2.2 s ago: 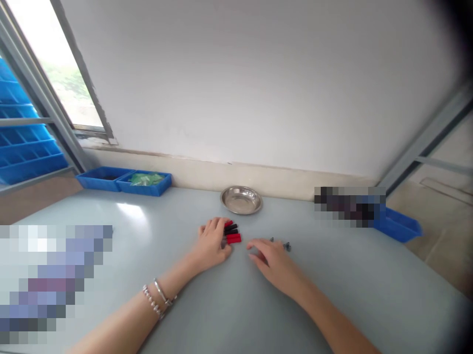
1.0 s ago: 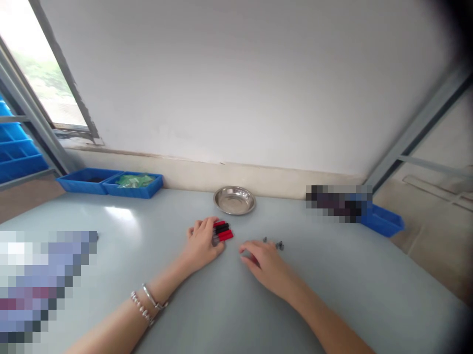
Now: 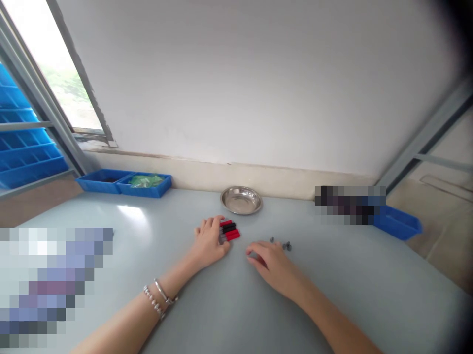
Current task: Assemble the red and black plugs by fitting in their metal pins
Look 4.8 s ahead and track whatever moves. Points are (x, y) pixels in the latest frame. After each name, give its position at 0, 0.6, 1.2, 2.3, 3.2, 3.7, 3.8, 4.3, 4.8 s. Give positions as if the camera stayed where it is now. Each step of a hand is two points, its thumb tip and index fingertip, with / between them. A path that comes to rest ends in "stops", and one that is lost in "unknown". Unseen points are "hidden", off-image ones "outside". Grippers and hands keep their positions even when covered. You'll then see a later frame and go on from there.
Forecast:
left hand: (225, 242)/(225, 221) (226, 242)/(228, 222) (224, 241)/(229, 220) (226, 241)/(227, 221) (225, 239)/(225, 221) (224, 239)/(226, 221) (224, 239)/(227, 223) (225, 237)/(227, 226) (221, 235)/(224, 233)
right hand: (253, 256)/(247, 260) (253, 258)/(247, 262) (253, 258)/(247, 261) (253, 259)/(247, 263) (254, 259)/(247, 262) (258, 252)/(252, 255) (256, 254)/(250, 257) (255, 255)/(249, 259) (269, 241)/(263, 244)

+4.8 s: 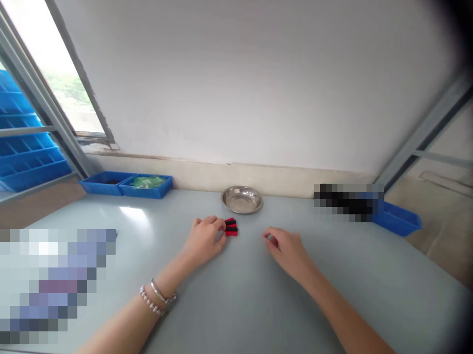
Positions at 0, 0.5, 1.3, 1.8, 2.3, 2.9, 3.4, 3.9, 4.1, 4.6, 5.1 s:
red plug: (231, 234) (231, 234) (231, 234) (231, 234) (231, 234) (230, 237) (229, 241) (233, 236) (238, 232) (248, 235) (249, 235)
small metal pin tip: hidden hidden hidden hidden hidden hidden hidden hidden (269, 240) (260, 233) (261, 233)
left hand: (223, 234)/(225, 232) (218, 236)/(220, 236) (220, 235)/(223, 233) (219, 236)/(221, 234) (223, 238)/(223, 235) (225, 240)/(223, 236) (221, 243)/(221, 241) (225, 238)/(223, 241) (230, 233)/(230, 236) (239, 237)/(239, 240) (240, 236)/(241, 236)
right hand: (270, 239)/(264, 242) (278, 242)/(275, 245) (276, 247)/(274, 251) (276, 248)/(274, 251) (275, 248)/(274, 251) (275, 248)/(274, 251) (277, 248)/(274, 250) (277, 249)/(275, 250) (270, 242)/(269, 244) (261, 232)/(260, 235) (260, 234)/(259, 236)

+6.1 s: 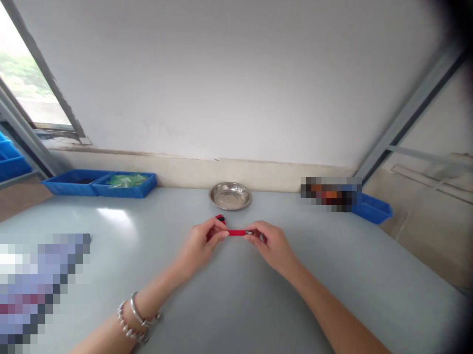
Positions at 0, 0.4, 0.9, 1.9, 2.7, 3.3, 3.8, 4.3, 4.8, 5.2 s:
red plug: (236, 233) (237, 234) (236, 233) (236, 233) (236, 233) (231, 242) stops
black plug: (220, 229) (220, 229) (220, 229) (220, 229) (220, 229) (220, 229) (220, 229) (220, 226) (236, 232) (237, 232)
small metal pin tip: (248, 232) hidden hidden (247, 233) (247, 235) (241, 241) stops
small metal pin tip: hidden hidden hidden hidden hidden hidden hidden (261, 231) (249, 227) (249, 227)
left hand: (227, 232)/(226, 236) (227, 233)/(224, 236) (226, 232)/(223, 235) (226, 231)/(224, 234) (226, 231)/(224, 235) (223, 245)/(223, 245) (211, 232)/(212, 228) (211, 230)/(212, 232) (229, 237)/(228, 241) (229, 238)/(228, 242)
right hand: (246, 235)/(244, 235) (247, 231)/(250, 247) (246, 234)/(251, 249) (246, 236)/(246, 241) (247, 236)/(247, 243) (260, 222)/(259, 228) (264, 233)/(263, 231) (261, 230)/(258, 231) (249, 229)/(248, 229) (249, 229)/(247, 229)

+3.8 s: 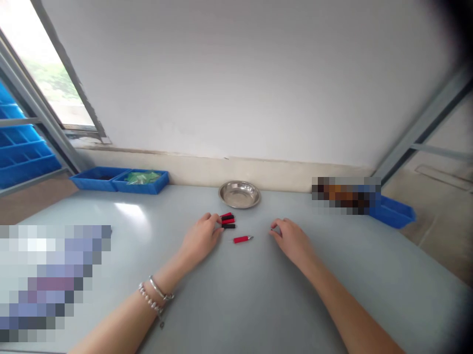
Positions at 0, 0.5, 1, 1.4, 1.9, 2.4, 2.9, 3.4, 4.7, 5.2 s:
black plug: (229, 226) (230, 223) (246, 229) stops
small metal pin tip: hidden (270, 229) (258, 225) (259, 225) (259, 227) (258, 229) stops
left hand: (220, 228)/(221, 225) (220, 226)/(222, 228) (238, 234)/(237, 238) (239, 234)/(238, 238) (238, 233)/(235, 243) (237, 227)/(236, 245) (236, 224)/(234, 243) (234, 224)/(231, 243) (235, 225)/(232, 244) (237, 229)/(236, 232)
right hand: (274, 232)/(272, 230) (270, 229)/(268, 229) (258, 226)/(257, 227) (259, 226)/(257, 227) (259, 228)/(256, 229) (259, 229)/(256, 231) (258, 232)/(255, 235) (255, 233)/(252, 234) (255, 236)/(253, 238) (256, 229)/(259, 244)

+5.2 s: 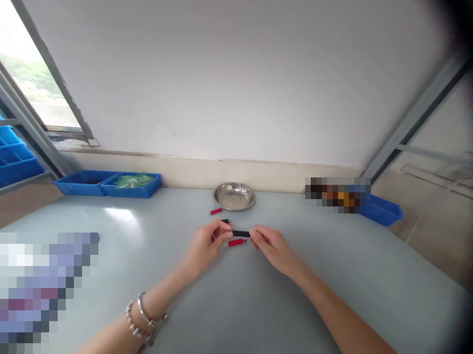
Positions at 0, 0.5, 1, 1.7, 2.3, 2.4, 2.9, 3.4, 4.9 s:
black plug: (241, 234) (239, 232) (240, 231) (240, 236) (228, 224) (224, 224) (230, 235) (233, 238) (233, 238)
red plug: (224, 226) (224, 226) (224, 226) (224, 226) (224, 226) (224, 226) (224, 226) (221, 230) (241, 233)
small metal pin tip: (251, 235) (252, 232) (251, 232) (246, 227) (241, 223) (237, 222) (241, 232) (243, 236) hidden
small metal pin tip: hidden hidden hidden hidden hidden hidden (280, 240) (281, 237) (253, 230)
left hand: (232, 233)/(231, 235) (230, 231)/(230, 233) (229, 230)/(229, 231) (231, 235)/(232, 231) (221, 225)/(221, 223) (217, 225)/(218, 225) (221, 237)/(224, 236) (213, 230)/(216, 225) (233, 237)/(233, 240)
right hand: (251, 232)/(254, 247) (250, 234)/(248, 237) (249, 235)/(251, 241) (249, 236)/(257, 248) (261, 221)/(264, 230) (264, 219)/(267, 230) (278, 230)/(284, 237) (281, 242)/(279, 242) (253, 231)/(252, 232)

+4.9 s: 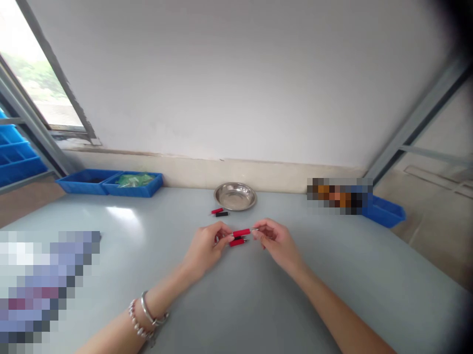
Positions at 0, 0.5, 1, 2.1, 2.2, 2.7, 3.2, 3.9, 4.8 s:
left hand: (233, 237)/(233, 240) (232, 238)/(234, 241) (229, 236)/(232, 238) (229, 231)/(232, 234) stops
right hand: (253, 231)/(253, 232) (253, 233)/(253, 234) (253, 229)/(259, 248) (251, 237)/(250, 240) (251, 238)/(250, 240) (248, 238)/(248, 234) (251, 236)/(248, 236) (252, 237)/(257, 250) (251, 237)/(258, 250)

